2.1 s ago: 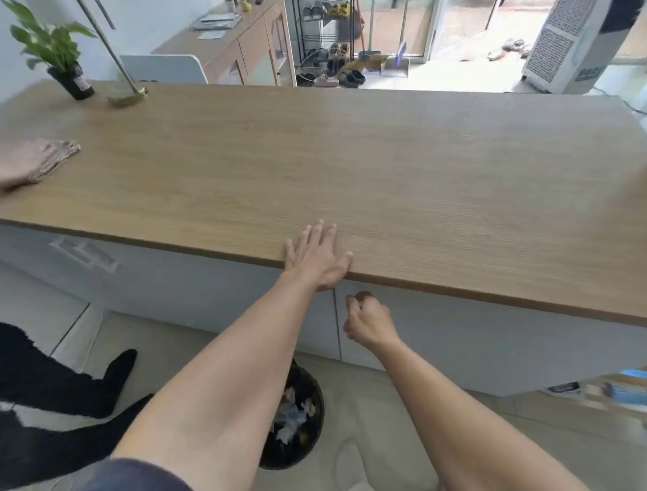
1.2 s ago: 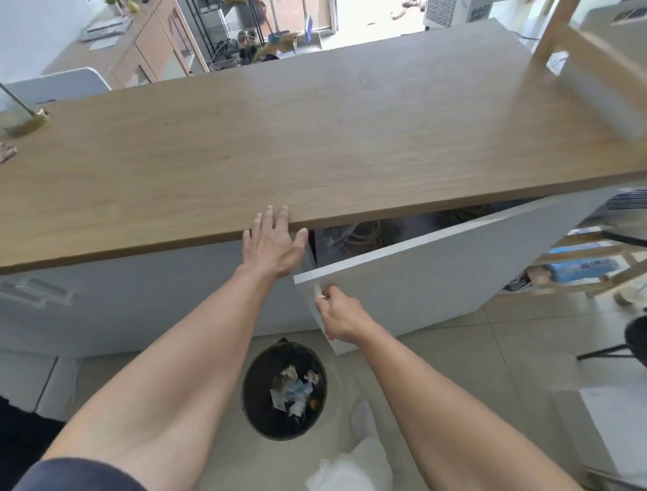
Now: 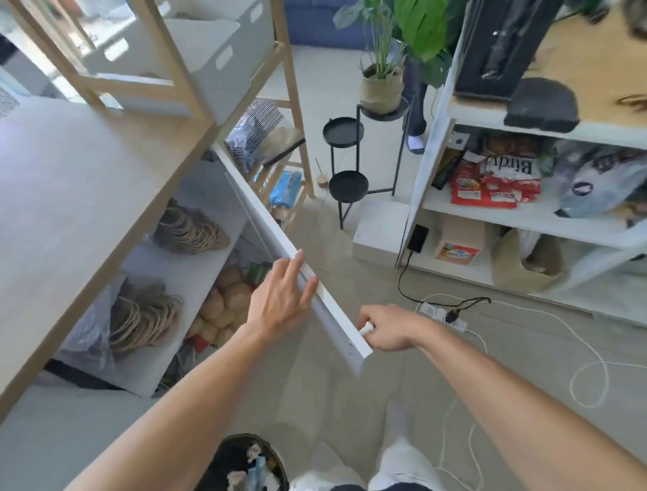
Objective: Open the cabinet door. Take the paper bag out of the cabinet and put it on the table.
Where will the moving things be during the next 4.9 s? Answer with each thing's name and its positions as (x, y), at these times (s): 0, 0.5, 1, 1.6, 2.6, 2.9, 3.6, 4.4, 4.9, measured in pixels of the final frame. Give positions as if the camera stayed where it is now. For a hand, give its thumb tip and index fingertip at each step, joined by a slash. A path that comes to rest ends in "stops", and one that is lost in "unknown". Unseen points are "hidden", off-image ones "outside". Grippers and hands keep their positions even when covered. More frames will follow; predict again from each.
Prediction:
white cabinet door: (288, 258) (304, 241) (309, 222) (311, 222) (300, 209) stops
stack of brown paper bags: (190, 229) (190, 229) (190, 229) (190, 229) (190, 229) (190, 229) (189, 226) (235, 236) (282, 220)
open plastic wrapper with a few paper bags: hidden hidden hidden hidden hidden hidden (156, 205) (197, 215) (233, 190)
left hand: (313, 276)/(300, 250) (373, 230)/(357, 197) (403, 179)/(382, 155) (387, 175)/(368, 159) (174, 222)/(174, 250) (148, 234)/(159, 255) (159, 233)/(175, 235) (209, 242)/(223, 242) (252, 232)/(269, 236)
right hand: (364, 337)/(358, 332) (453, 246)/(436, 238) (458, 196)/(464, 163) (451, 175)/(457, 151) (233, 191)/(249, 183) (208, 202)/(222, 191) (190, 220)/(210, 212) (248, 232)/(251, 215) (320, 217)/(310, 192)

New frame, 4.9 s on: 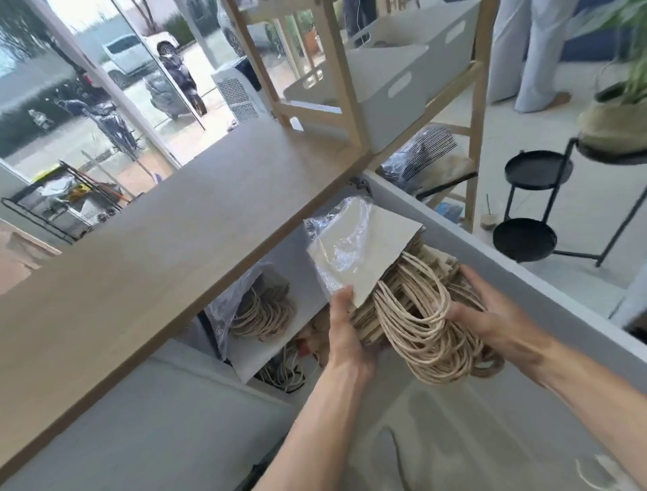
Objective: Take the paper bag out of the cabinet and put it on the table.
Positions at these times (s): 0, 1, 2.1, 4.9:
stack of brown paper bags: (394, 283) (254, 160) (261, 157) (261, 157)
paper bags sealed in clear plastic: (255, 306) (255, 306) (255, 306) (315, 317)
open plastic wrapper with a few paper bags: (339, 241) (218, 138) (224, 140) (224, 140)
left hand: (357, 285)/(378, 292) (216, 144)/(254, 169) (194, 164)/(211, 183) (286, 316)/(298, 329)
right hand: (442, 309)/(447, 253) (247, 135)/(272, 145) (287, 165)/(315, 164) unknown

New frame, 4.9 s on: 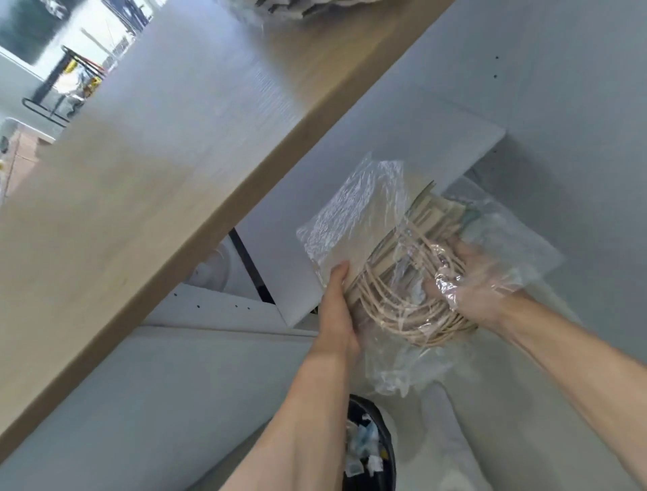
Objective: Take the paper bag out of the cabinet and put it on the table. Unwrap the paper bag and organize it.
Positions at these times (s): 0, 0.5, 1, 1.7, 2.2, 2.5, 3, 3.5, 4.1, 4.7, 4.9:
stack of brown paper bags: (303, 6) (303, 6) (303, 6) (303, 6) (303, 6) (303, 6) (303, 6) outside (322, 8) (312, 46) (311, 40)
paper bags sealed in clear plastic: (394, 253) (513, 280) hidden outside (114, 119) (141, 132) (105, 125) (90, 116) (75, 127) stops
left hand: (356, 259)/(370, 272) (499, 345)/(452, 325) unknown

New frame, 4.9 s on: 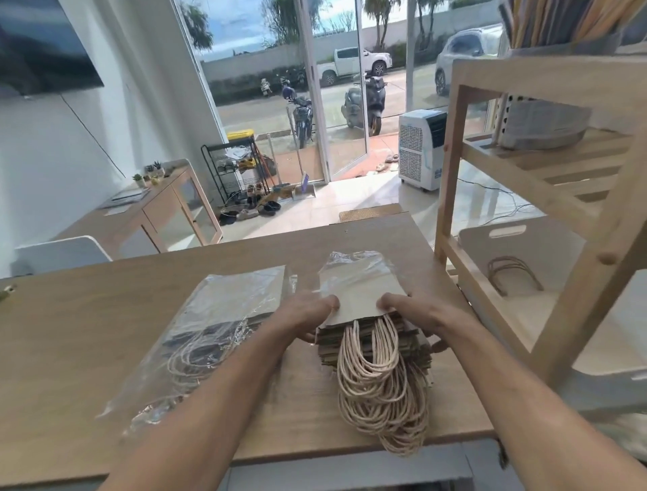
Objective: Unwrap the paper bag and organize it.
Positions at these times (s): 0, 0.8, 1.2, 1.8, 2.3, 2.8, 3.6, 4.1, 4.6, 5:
stack of brown paper bags: (369, 332) (367, 327) (365, 310) (368, 317) (370, 318) (376, 318) (344, 375) (254, 303) (253, 304) (262, 299)
left hand: (335, 299)/(330, 307) (347, 289)/(344, 321) (346, 273)/(346, 307) (354, 287)/(356, 310) (353, 286)/(356, 302) (352, 291)/(354, 319) (272, 358)/(288, 379) (180, 293)/(204, 308) (215, 278)/(221, 286) (218, 280)/(220, 261)
right hand: (377, 303)/(391, 312) (375, 290)/(389, 321) (373, 266)/(386, 298) (373, 278)/(383, 310) (369, 282)/(381, 303) (379, 285)/(383, 314) (298, 378)/(298, 433) (200, 291)/(218, 322) (235, 275)/(249, 293) (244, 241)/(251, 269)

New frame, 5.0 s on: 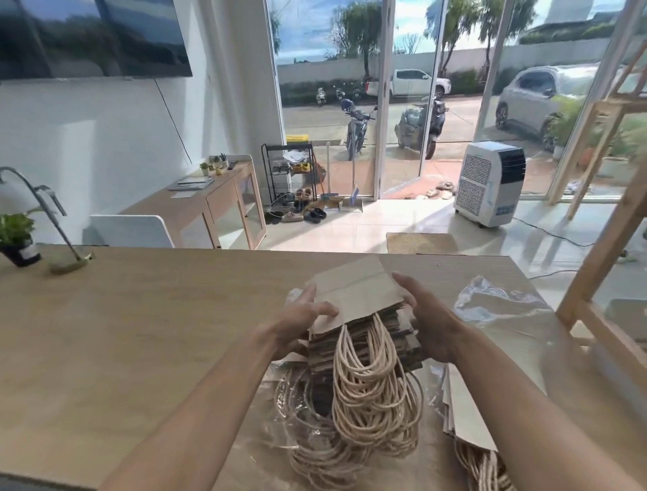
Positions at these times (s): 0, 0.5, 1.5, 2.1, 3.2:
stack of brown paper bags: (361, 332) (341, 329) (306, 337) (299, 331) (306, 325)
left hand: (341, 309)/(332, 284) (309, 297)/(320, 314) (287, 312)/(286, 292) (268, 288)/(283, 281) (284, 320)/(284, 282)
right hand: (385, 273)/(373, 303) (319, 273)/(345, 291) (256, 300)/(324, 271) (271, 296)/(314, 265) (295, 283)/(318, 263)

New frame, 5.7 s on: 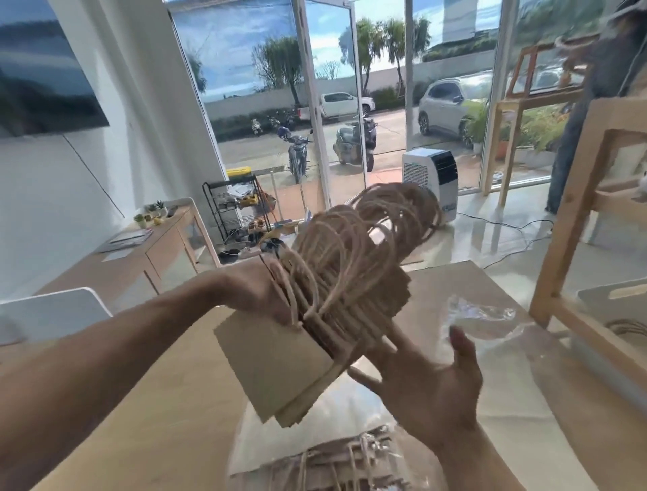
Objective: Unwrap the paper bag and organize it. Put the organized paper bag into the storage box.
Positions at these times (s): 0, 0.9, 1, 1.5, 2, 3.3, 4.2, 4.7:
stack of brown paper bags: (318, 319) (300, 345) (302, 358) (304, 345) (428, 436) hidden outside outside
left hand: (294, 322)/(298, 309) (277, 347)/(273, 333) (276, 357)/(274, 343) (274, 351)/(279, 328) (379, 446)/(384, 362) unknown
right hand: (436, 328)/(365, 308) (305, 346)/(331, 317) (306, 357)/(328, 326) (313, 349)/(340, 312) (461, 476)/(493, 400) unknown

